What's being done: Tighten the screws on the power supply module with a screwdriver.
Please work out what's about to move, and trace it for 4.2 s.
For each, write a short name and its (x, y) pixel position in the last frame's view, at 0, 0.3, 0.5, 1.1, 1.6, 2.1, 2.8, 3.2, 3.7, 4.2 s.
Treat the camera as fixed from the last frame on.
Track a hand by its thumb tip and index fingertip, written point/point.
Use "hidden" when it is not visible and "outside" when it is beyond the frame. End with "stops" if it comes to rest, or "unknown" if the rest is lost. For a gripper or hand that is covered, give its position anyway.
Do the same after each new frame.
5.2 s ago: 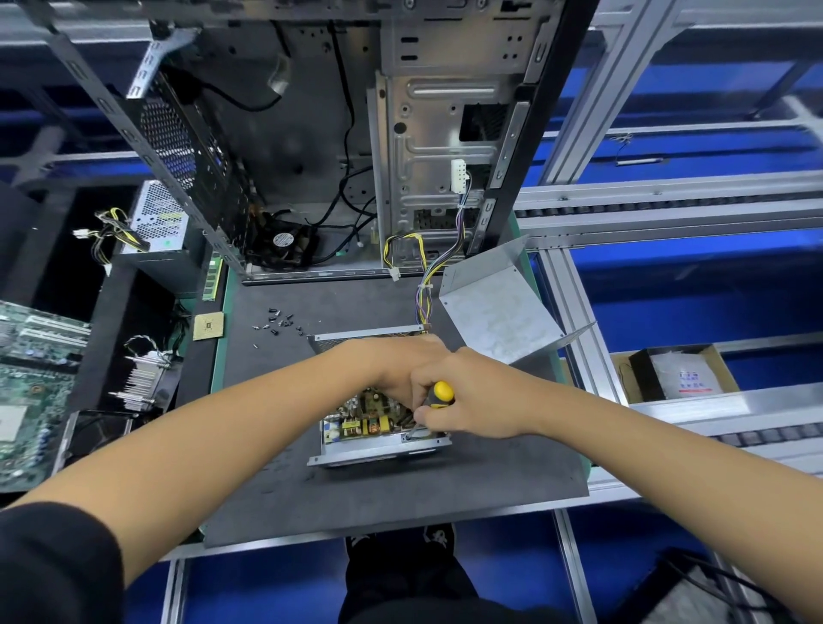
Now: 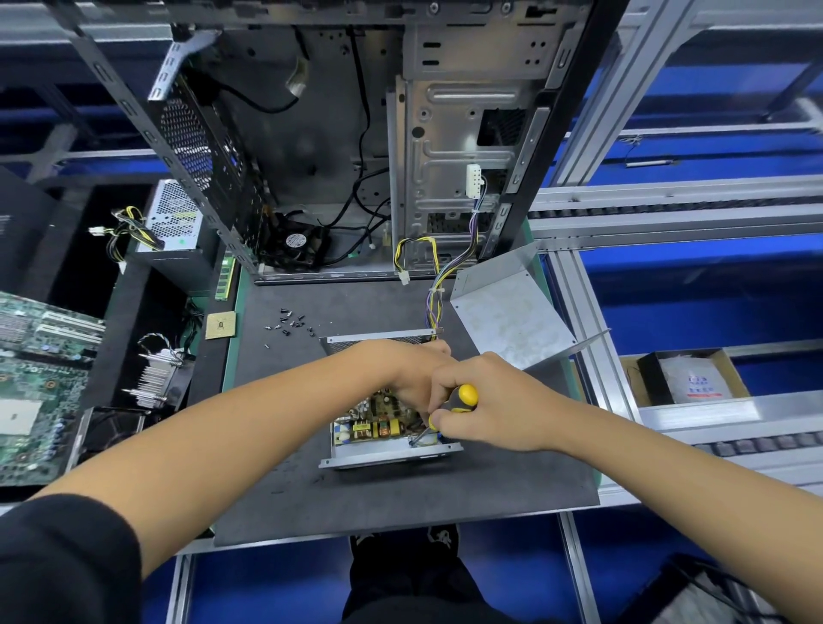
yellow and black screwdriver: (451, 407) (452, 376) (450, 328) (412, 310) (430, 324) (451, 353) (453, 398) stops
right hand: (436, 417)/(434, 419) (446, 375)/(445, 381) (444, 321)/(450, 328) (409, 295)/(417, 307) (423, 310)/(431, 320) (441, 343)/(450, 351) (442, 402)/(438, 409) (442, 411)/(441, 415) (440, 411)/(439, 415) (435, 416)/(435, 419)

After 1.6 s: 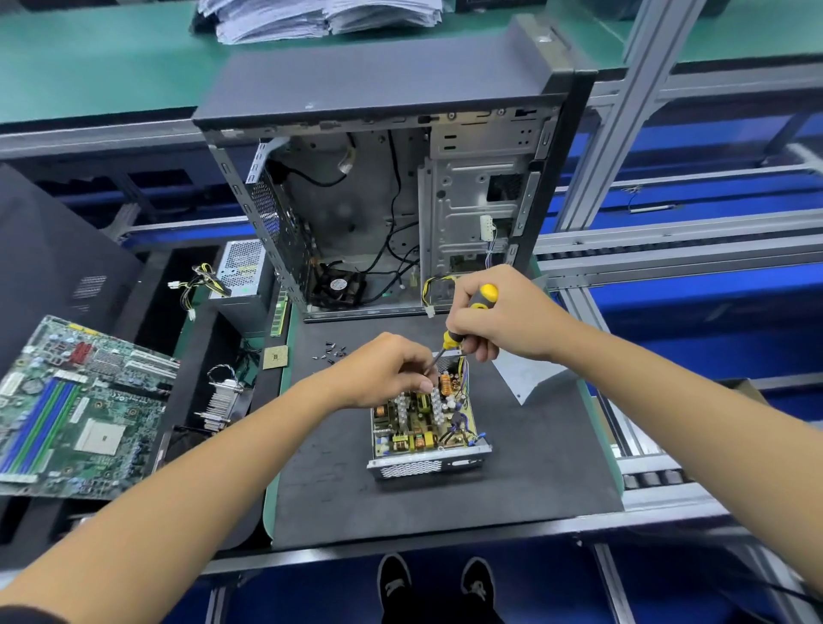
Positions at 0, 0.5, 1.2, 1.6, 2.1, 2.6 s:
yellow and black screwdriver: (458, 332) (475, 355) (479, 395) (479, 400) stops
left hand: (432, 385)/(420, 383) (440, 388)/(455, 369) (483, 430)/(488, 413) (480, 433)/(485, 414) (465, 424)/(472, 426) (468, 415)/(481, 418)
right hand: (452, 322)/(459, 329) (467, 348)/(475, 354) (470, 400)/(467, 405) (471, 407)/(470, 410) (469, 409)/(468, 412) (465, 415)/(465, 417)

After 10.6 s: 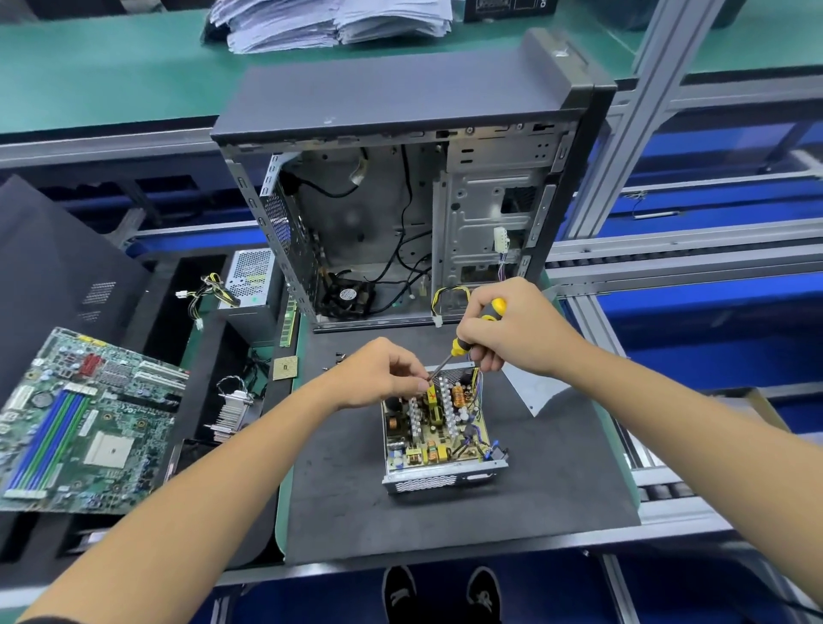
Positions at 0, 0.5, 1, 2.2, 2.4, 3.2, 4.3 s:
yellow and black screwdriver: (465, 341) (468, 339) (470, 338) (478, 331) (482, 331) (492, 385) (491, 411)
left hand: (430, 386)/(427, 388) (430, 379)/(425, 388) (428, 379)/(427, 389) (433, 373)/(439, 383) (437, 373)/(445, 385) (474, 430)/(495, 408) (483, 433)/(487, 427)
right hand: (463, 326)/(465, 337) (468, 324)/(470, 335) (470, 321)/(472, 334) (477, 316)/(483, 330) (482, 315)/(487, 328) (485, 374)/(492, 381) (486, 413)/(487, 419)

